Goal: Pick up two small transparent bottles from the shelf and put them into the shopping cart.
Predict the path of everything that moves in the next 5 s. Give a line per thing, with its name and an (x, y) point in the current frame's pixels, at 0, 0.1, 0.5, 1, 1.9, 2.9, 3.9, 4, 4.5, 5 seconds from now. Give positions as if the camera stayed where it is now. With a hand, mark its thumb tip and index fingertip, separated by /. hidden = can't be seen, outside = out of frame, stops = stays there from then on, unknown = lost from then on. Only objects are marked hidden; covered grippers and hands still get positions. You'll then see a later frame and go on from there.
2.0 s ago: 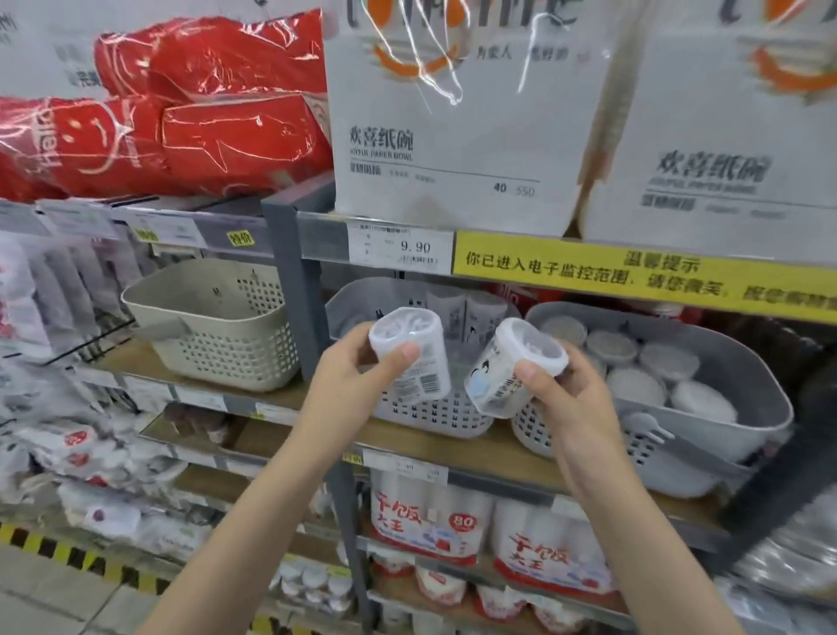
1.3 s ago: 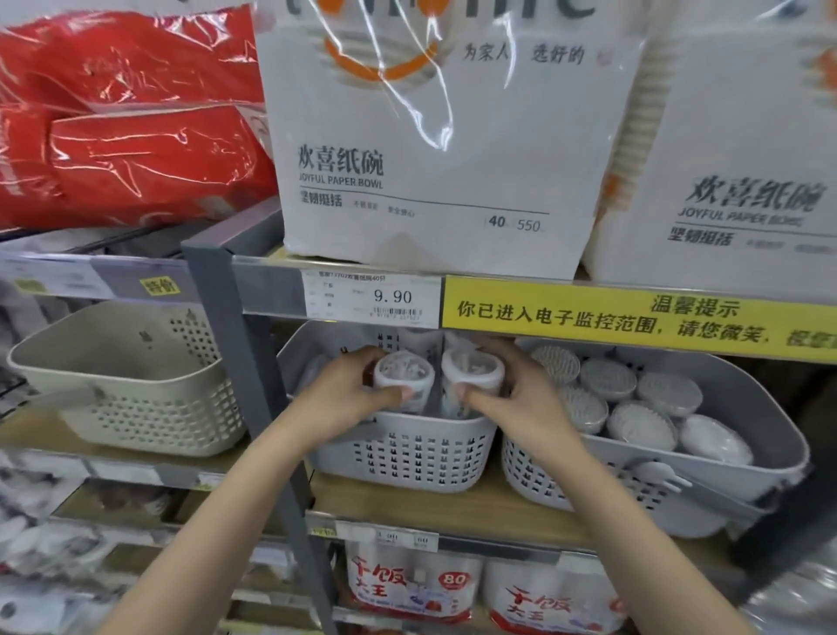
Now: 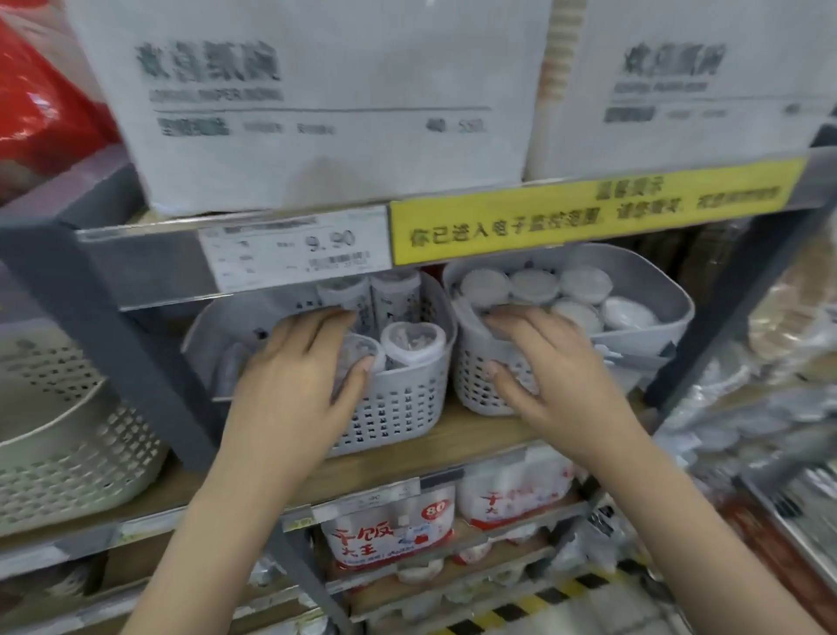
left hand: (367, 358)/(349, 321) (426, 374)/(416, 329) (785, 528)/(775, 482) outside outside outside outside outside outside outside
right hand: (489, 360)/(486, 325) (549, 389)/(546, 352) outside outside outside outside outside outside outside outside

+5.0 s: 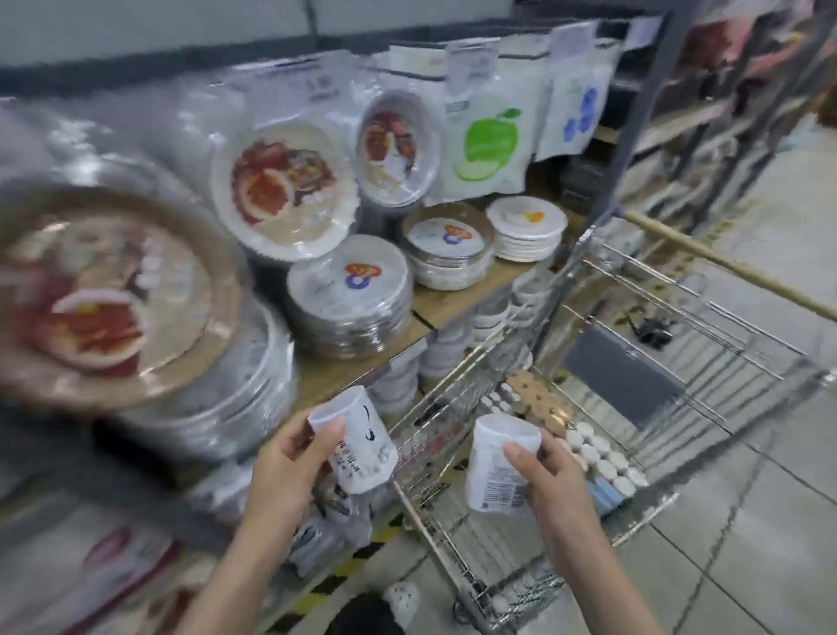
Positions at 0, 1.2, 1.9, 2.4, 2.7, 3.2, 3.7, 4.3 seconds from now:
small translucent white bottle: (353, 440) hidden hidden hidden outside outside outside hidden
small translucent white bottle: (501, 463) hidden outside outside outside outside outside outside

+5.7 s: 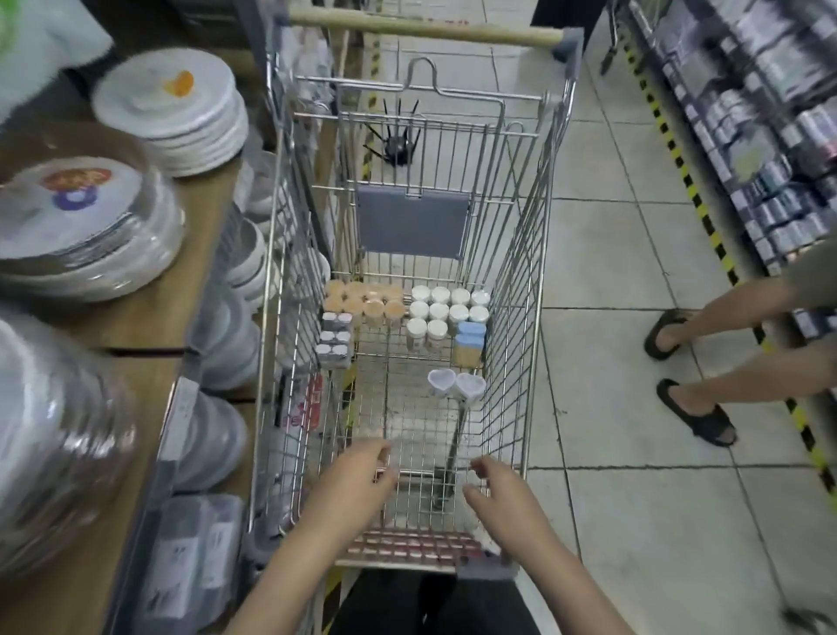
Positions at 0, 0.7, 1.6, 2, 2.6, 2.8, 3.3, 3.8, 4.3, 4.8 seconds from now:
small translucent white bottle: (442, 382) (442, 382) (412, 374) (379, 370) outside outside hidden hidden hidden hidden
small translucent white bottle: (469, 388) (469, 388) (450, 400) (432, 380) (451, 548) outside hidden hidden hidden hidden
left hand: (400, 458)/(398, 430) (438, 397)/(428, 368) (423, 385)/(412, 368) (386, 367)/(379, 350) outside/(299, 593) outside unknown
right hand: (461, 476)/(468, 454) (462, 398)/(474, 366) (438, 402)/(453, 386) (426, 378)/(439, 341) (425, 570)/(404, 479) outside unknown

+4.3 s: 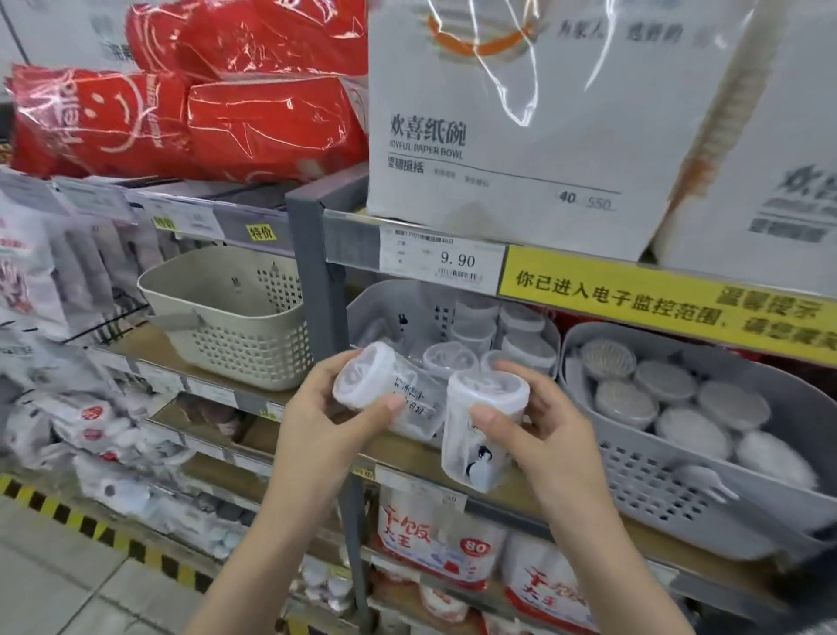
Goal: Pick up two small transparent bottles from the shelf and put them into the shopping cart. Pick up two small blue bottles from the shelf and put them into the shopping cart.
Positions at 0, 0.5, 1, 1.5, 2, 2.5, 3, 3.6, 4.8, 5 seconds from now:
small translucent white bottle: (390, 389) (391, 332) (414, 314) (424, 334) (427, 336) stops
small translucent white bottle: (481, 427) (487, 335) (449, 299) (426, 297) (441, 303) (427, 300) hidden hidden hidden hidden
left hand: (408, 403)/(375, 354) (419, 338)/(381, 299) (426, 324)/(409, 297) (428, 334)/(415, 324) (412, 332)/(413, 312) (438, 353)/(445, 318) outside outside outside outside
right hand: (478, 420)/(487, 366) (493, 338)/(511, 300) (455, 287)/(461, 290) (424, 314)/(427, 295) (435, 309)/(431, 300) (532, 362)/(524, 343) outside outside outside outside

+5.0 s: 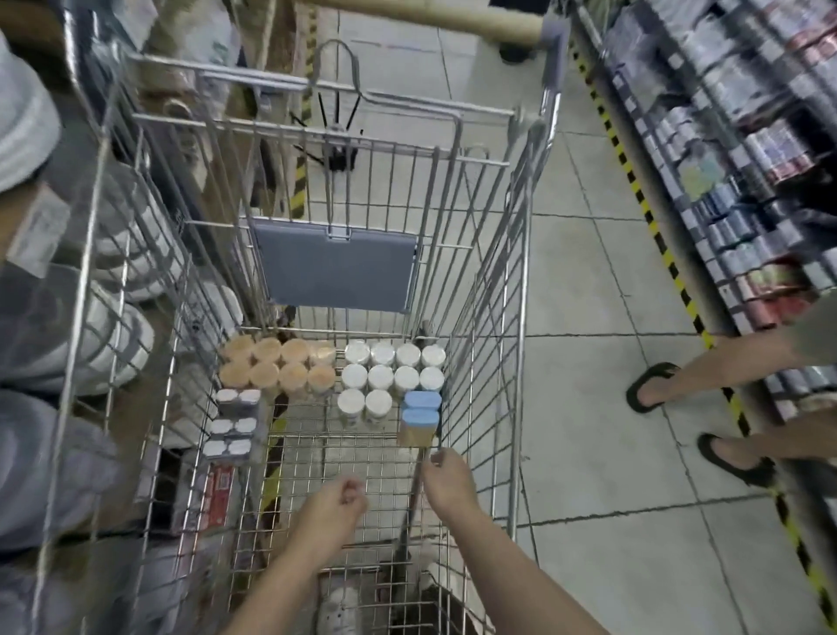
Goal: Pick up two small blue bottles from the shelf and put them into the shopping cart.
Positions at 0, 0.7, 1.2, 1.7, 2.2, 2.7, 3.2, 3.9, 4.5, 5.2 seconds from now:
blue-lidded toothpick box: (418, 427) (414, 420) (353, 457) (332, 472) (293, 484) outside hidden hidden hidden hidden
blue-lidded toothpick box: (422, 399) (422, 399) (417, 402) (410, 413) (386, 427) outside hidden hidden hidden hidden
left hand: (361, 497)/(368, 485) (417, 426)/(420, 419) (355, 463)/(351, 452) (327, 487)/(323, 467) (287, 496)/(276, 483) unknown
right hand: (427, 459)/(425, 458) (424, 414)/(431, 396) (419, 419)/(432, 393) (422, 424)/(425, 404) (384, 430)/(397, 423) outside unknown

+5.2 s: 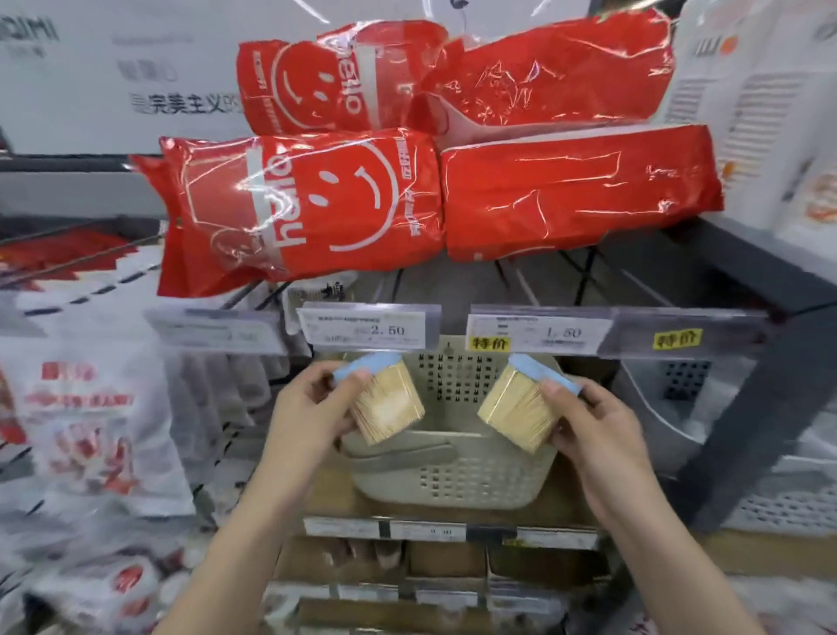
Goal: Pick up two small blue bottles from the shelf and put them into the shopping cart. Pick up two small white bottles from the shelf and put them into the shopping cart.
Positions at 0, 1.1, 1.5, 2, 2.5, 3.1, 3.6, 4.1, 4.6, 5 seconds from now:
blue-lidded toothpick box: (381, 395) (455, 404) (474, 411) (486, 404) (484, 408) hidden hidden hidden hidden hidden
blue-lidded toothpick box: (527, 402) (478, 407) (491, 415) (489, 413) (486, 411) (486, 411) hidden hidden hidden hidden
left hand: (360, 370)/(366, 370) (459, 402)/(453, 388) (469, 411)/(470, 403) (475, 409)/(471, 415) (467, 388)/(465, 391) (486, 424)/(492, 394) outside outside outside outside
right hand: (544, 383)/(536, 377) (482, 426)/(484, 408) (500, 431)/(499, 412) (507, 428)/(503, 416) (497, 394)/(499, 374) (563, 441)/(560, 414) outside outside outside outside

